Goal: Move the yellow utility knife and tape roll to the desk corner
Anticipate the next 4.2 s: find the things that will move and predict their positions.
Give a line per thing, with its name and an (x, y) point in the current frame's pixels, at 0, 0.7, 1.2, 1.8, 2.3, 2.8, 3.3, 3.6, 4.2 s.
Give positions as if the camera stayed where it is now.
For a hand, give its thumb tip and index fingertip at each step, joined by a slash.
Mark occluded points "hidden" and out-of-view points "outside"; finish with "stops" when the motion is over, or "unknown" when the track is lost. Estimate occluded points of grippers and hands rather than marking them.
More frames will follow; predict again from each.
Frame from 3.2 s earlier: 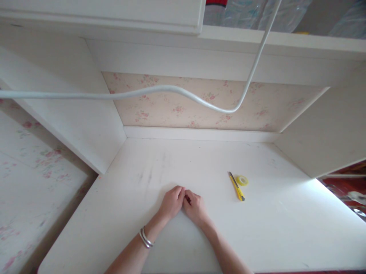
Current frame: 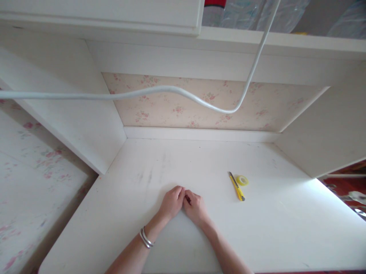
yellow utility knife: (237, 186) (237, 186) (237, 186) (227, 184) (175, 202) (153, 177) (151, 161) (148, 165) (148, 160)
yellow tape roll: (242, 180) (242, 180) (242, 180) (229, 180) (175, 183) (172, 183) (172, 183) (177, 190) (151, 167)
yellow tape roll: (242, 182) (242, 182) (242, 182) (229, 182) (175, 186) (172, 186) (172, 186) hidden hidden
left hand: (184, 189)/(185, 197) (184, 189)/(184, 197) (186, 191)/(187, 197) (186, 192)/(187, 198) (176, 196)/(177, 188) (156, 183)/(159, 177) (158, 172)/(162, 167) (178, 194)/(185, 188) (153, 170)/(155, 166)
right hand: (185, 198)/(183, 201) (185, 198)/(183, 200) (226, 190)/(225, 189) (227, 184)/(229, 176) (182, 193)/(177, 185) (181, 197)/(178, 190) stops

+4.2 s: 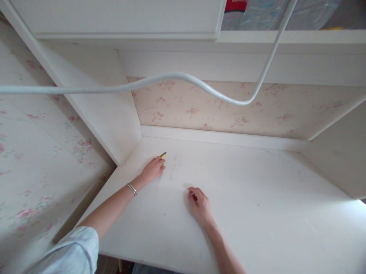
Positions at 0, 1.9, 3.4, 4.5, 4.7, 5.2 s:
yellow utility knife: (161, 156) (150, 147) (149, 151) stops
yellow tape roll: (163, 164) (152, 154) stops
left hand: (165, 167)/(167, 163) (153, 154)/(154, 146) (199, 192)/(205, 191) stops
right hand: (191, 194)/(187, 191) (192, 192)/(188, 190) (185, 196)/(183, 182) stops

